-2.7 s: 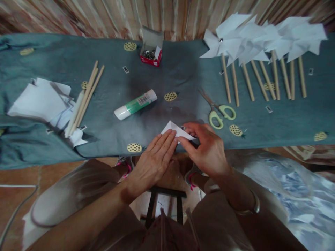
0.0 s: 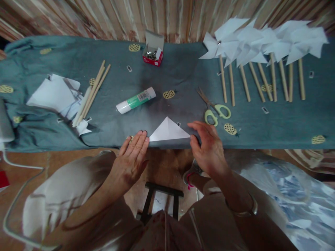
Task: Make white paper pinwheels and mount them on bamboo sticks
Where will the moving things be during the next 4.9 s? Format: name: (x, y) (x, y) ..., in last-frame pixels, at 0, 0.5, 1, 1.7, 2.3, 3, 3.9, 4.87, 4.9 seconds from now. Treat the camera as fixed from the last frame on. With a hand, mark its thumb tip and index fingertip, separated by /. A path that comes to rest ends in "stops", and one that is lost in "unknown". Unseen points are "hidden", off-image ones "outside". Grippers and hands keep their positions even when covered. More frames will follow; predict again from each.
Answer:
creased white paper square: (168, 130) (168, 130) (168, 129) (167, 129) (162, 125) (168, 133) (176, 121) (160, 94) (160, 94)
left hand: (146, 157)/(150, 138) (147, 157)/(150, 138) (146, 157)/(150, 138) (153, 152)/(149, 126) (159, 131)/(160, 137) (163, 132)/(160, 129) (149, 127)/(152, 119) (154, 94)/(155, 95) (155, 95)/(155, 95)
right hand: (195, 136)/(186, 126) (181, 136)/(182, 123) (166, 134)/(170, 118) (175, 127)/(174, 126) (173, 130)/(170, 130) (176, 127)/(179, 115) (186, 118)/(189, 113) (211, 117)/(213, 107) (211, 117)/(214, 107)

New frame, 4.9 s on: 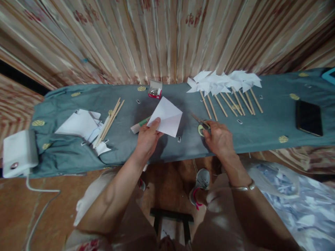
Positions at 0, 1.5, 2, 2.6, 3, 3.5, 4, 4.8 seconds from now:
creased white paper square: (166, 116) (157, 105) (158, 106) (158, 107) (160, 108) stops
green-handled scissors: (202, 123) (174, 134) stops
left hand: (164, 117)/(162, 117) (153, 108)/(153, 108) (153, 109)/(153, 109) (154, 109)/(152, 107) (155, 111)/(155, 111) (155, 114)/(157, 112) (156, 114)/(157, 113) (155, 110)/(156, 113)
right hand: (204, 130)/(204, 122) (175, 141)/(169, 139) (174, 142)/(169, 139) (171, 144)/(169, 140) (172, 143)/(169, 139) (172, 142)/(169, 140) (172, 143)/(169, 140) (172, 144)/(169, 144)

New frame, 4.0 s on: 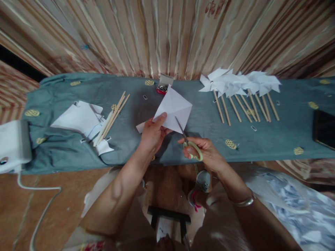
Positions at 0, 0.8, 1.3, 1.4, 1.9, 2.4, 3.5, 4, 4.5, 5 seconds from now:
creased white paper square: (173, 110) (172, 110) (175, 119) (181, 125) (187, 132) (185, 122) (170, 111) (171, 112) (172, 112) (173, 114)
green-handled scissors: (186, 139) (186, 141) (218, 127) (220, 124) (210, 127) (208, 122) (189, 145) stops
left hand: (167, 113)/(168, 113) (167, 110)/(167, 113) (168, 113)/(167, 114) (175, 118)/(173, 119) (182, 121)/(185, 126) (190, 131)/(184, 130) (174, 118)/(171, 116) (175, 118)/(171, 116) (174, 119)/(171, 117) (175, 124)/(173, 120)
right hand: (184, 148)/(179, 144) (186, 151)/(179, 149) (213, 136)/(206, 129) (210, 133)/(209, 124) (196, 136)/(201, 127) (195, 126)/(199, 122) (185, 159)/(182, 154) stops

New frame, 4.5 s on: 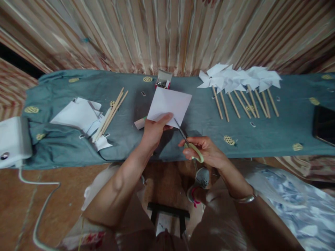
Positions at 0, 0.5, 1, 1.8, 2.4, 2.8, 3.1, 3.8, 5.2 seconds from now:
creased white paper square: (170, 107) (170, 110) (171, 110) (174, 112) (175, 113) (174, 113) (174, 112) (174, 112) (187, 124)
green-handled scissors: (186, 141) (187, 140) (187, 139) (187, 139) (187, 138) (188, 139) (188, 139) (188, 139) (210, 114)
left hand: (171, 115)/(169, 113) (173, 119)/(170, 116) (173, 120)/(171, 116) (176, 123)/(173, 121) (176, 124)/(173, 120) (176, 124)/(173, 121) (176, 123)/(174, 121) (175, 122)/(173, 120) (185, 128)/(183, 129)
right hand: (181, 153)/(180, 149) (181, 152)/(180, 148) (182, 151)/(181, 148) (182, 151)/(181, 148) (181, 151)/(182, 147) (181, 152)/(183, 147) (180, 152)/(182, 147) (181, 152)/(182, 148) (194, 121)/(198, 115)

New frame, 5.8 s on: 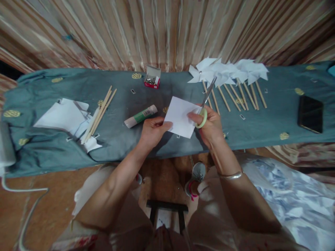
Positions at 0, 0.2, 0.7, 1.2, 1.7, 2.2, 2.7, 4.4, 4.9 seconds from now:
creased white paper square: (182, 117) (185, 115) (187, 112) (180, 108) (152, 98) (148, 96) (151, 98) (149, 98) (154, 101)
green-handled scissors: (203, 106) (207, 104) (210, 103) (202, 105) (178, 118) (164, 131) stops
left hand: (172, 123)/(173, 125) (172, 123)/(171, 127) (167, 121)/(168, 122) (176, 117)/(175, 118) (148, 101)/(150, 104) (143, 102)/(148, 99) (147, 106)/(150, 103) (146, 106)/(149, 104) (149, 109)/(154, 107)
right hand: (187, 115)/(193, 108) (190, 113)/(196, 106) (192, 111)/(198, 107) (185, 108)/(190, 109) (177, 116)/(169, 121) (159, 140)/(161, 141) (160, 139)/(161, 140) (156, 144)/(160, 142) (156, 144)/(161, 139)

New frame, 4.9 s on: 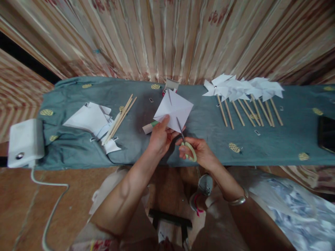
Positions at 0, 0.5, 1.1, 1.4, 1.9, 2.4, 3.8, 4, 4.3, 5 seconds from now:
creased white paper square: (173, 110) (173, 110) (174, 111) (174, 111) (174, 111) (173, 112) (190, 133) (191, 126) (189, 124) (171, 111)
green-handled scissors: (184, 139) (183, 139) (184, 138) (184, 138) (184, 138) (184, 138) (216, 127) (216, 125) (213, 125) (192, 145)
left hand: (168, 117)/(173, 116) (168, 118)/(172, 115) (169, 118)/(173, 116) (169, 118)/(173, 117) (169, 117)/(174, 117) (169, 118)/(173, 117) (184, 132)/(181, 128) (182, 122)/(189, 123) (195, 136)/(191, 131) (177, 121)/(173, 121)
right hand: (175, 151)/(178, 147) (175, 151)/(179, 147) (176, 149)/(179, 147) (176, 150)/(179, 147) (175, 149)/(178, 147) (175, 148)/(179, 148) (201, 136)/(205, 130) (201, 131)/(206, 127) (199, 128)/(204, 126) (190, 152)/(185, 152)

